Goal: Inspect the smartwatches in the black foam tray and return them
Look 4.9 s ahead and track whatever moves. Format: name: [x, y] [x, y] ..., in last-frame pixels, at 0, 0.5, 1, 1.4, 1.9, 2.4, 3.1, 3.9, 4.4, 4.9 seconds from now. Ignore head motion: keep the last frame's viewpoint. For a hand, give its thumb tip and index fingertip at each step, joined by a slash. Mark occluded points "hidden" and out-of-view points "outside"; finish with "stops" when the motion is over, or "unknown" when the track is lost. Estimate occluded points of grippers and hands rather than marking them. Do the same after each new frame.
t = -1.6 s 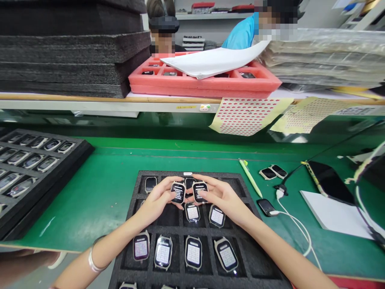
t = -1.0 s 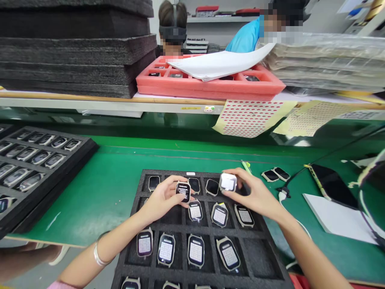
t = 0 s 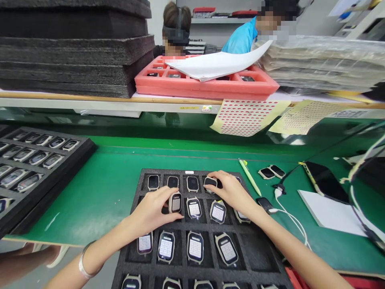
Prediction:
silver smartwatch: [210, 184] [213, 176] [197, 180] [196, 182] [196, 184] [196, 185] [198, 186] [198, 186] [196, 184] [200, 185]
silver smartwatch: hidden [153, 206] [147, 200] [169, 175] [169, 181] [169, 184] [168, 184] [168, 185] [170, 181] [174, 185]
left hand: [182, 213]/[183, 189] [150, 204]/[149, 203] [151, 194]/[151, 197] [172, 169]/[175, 160] [177, 185]/[176, 165] [176, 188]/[178, 169] [174, 187]/[176, 168] [175, 188]/[177, 170] [175, 185]/[175, 168] [175, 185]/[179, 173]
right hand: [206, 184]/[206, 179] [209, 169]/[204, 167] [200, 174]/[190, 161] [199, 176]/[188, 167] [200, 182]/[189, 170] [200, 184]/[190, 173] [201, 185]/[190, 173] [202, 186]/[190, 173] [200, 181]/[191, 172] [201, 183]/[194, 168]

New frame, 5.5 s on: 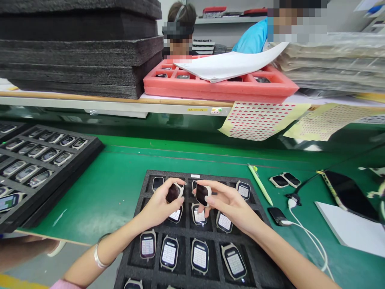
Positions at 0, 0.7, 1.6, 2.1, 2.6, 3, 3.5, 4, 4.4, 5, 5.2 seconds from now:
right hand: [206, 197]/[196, 180] [205, 202]/[196, 183] [206, 204]/[195, 185] [207, 203]/[195, 184] [207, 202]/[195, 185] [205, 198]/[196, 182] [207, 195]/[198, 176] [205, 204]/[195, 185] stops

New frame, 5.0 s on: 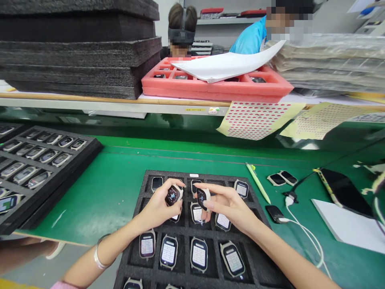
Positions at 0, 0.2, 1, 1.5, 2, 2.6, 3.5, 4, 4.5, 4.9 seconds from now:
silver smartwatch: [203, 198] [203, 199] [203, 199] [204, 199] [202, 196] [205, 196] [204, 199] [204, 196] [207, 192] [213, 193]
silver smartwatch: [174, 194] [174, 194] [173, 196] [172, 193] [178, 192] [180, 194] [172, 191] [167, 184] [164, 178] [161, 174]
left hand: [180, 201]/[184, 185] [180, 200]/[184, 184] [179, 202]/[184, 186] [179, 200]/[182, 185] [185, 199]/[186, 182] [181, 195]/[186, 181] [179, 196]/[181, 181] [174, 189]/[178, 176] [173, 181]/[173, 169] [170, 175]/[169, 167]
right hand: [204, 203]/[193, 184] [203, 204]/[193, 185] [203, 202]/[193, 185] [204, 204]/[193, 184] [205, 194]/[194, 180] [205, 192]/[196, 179] [205, 201]/[195, 185] [205, 201]/[198, 181] [208, 196]/[202, 178] [217, 198]/[207, 179]

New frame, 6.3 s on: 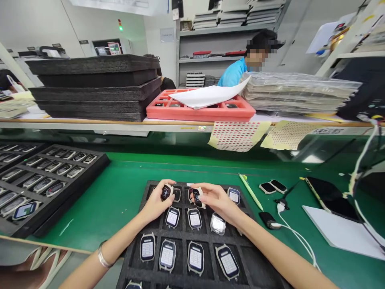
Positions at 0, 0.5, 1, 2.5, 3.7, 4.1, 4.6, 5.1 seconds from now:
silver smartwatch: [167, 192] [176, 187] [177, 190] [171, 191] [152, 205] stops
silver smartwatch: [156, 190] [156, 190] [156, 190] [156, 190] [158, 191] [161, 179] [165, 183] [165, 186]
silver smartwatch: [192, 195] [192, 195] [192, 195] [192, 195] [196, 188] [192, 185] [193, 191] [192, 192]
left hand: [173, 195]/[175, 184] [178, 187]/[181, 178] [177, 193]/[182, 184] [177, 191]/[178, 186] [162, 187]/[159, 189] [163, 173]/[167, 176] [175, 184]/[176, 177] [172, 189]/[174, 176]
right hand: [199, 197]/[191, 186] [200, 186]/[190, 180] [200, 189]/[192, 179] [194, 196]/[189, 192] [189, 178]/[186, 178] [194, 178]/[187, 172] [193, 185]/[187, 177] [192, 188]/[185, 179]

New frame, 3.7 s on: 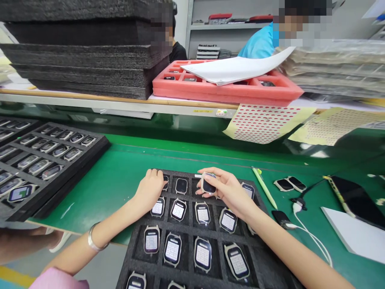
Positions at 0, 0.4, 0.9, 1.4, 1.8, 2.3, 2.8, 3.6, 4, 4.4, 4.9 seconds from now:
silver smartwatch: [164, 182] [170, 172] [175, 177] [174, 180] [175, 180] [174, 181] [174, 181] [173, 181] [180, 181] [182, 184] [179, 183]
left hand: [169, 179]/[165, 180] [172, 165]/[176, 168] [186, 178]/[187, 169] [182, 183]/[184, 168] [181, 184]/[184, 169] [181, 184]/[184, 171] [181, 184]/[184, 171] [181, 184]/[184, 170] [183, 181]/[187, 171] [182, 185]/[188, 173] [185, 188]/[187, 173]
right hand: [204, 174]/[199, 171] [210, 173]/[200, 164] [210, 183]/[201, 172] [208, 187]/[199, 174] [209, 186]/[201, 174] [209, 186]/[201, 175] [208, 188]/[200, 176] [209, 188]/[201, 177] [209, 181]/[198, 173] [209, 183]/[200, 170] [209, 185]/[201, 170]

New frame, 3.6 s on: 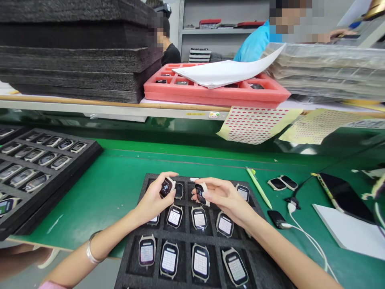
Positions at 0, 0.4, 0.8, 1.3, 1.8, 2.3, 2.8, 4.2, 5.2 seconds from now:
silver smartwatch: [167, 187] [175, 187] [177, 189] [173, 189] [171, 191] [170, 192] [169, 190] [169, 190] [176, 190]
left hand: [175, 189]/[178, 174] [177, 187]/[181, 175] [176, 190]/[182, 177] [180, 193]/[182, 178] [178, 195]/[181, 181] [176, 197]/[182, 183] [174, 195]/[180, 181] [176, 193]/[179, 180] [177, 191]/[183, 178]
right hand: [203, 192]/[195, 181] [203, 185]/[192, 176] [203, 187]/[194, 174] [203, 189]/[195, 173] [203, 206]/[196, 187] [203, 208]/[198, 189] [202, 208]/[197, 188] [203, 203]/[198, 187] [204, 190]/[194, 177]

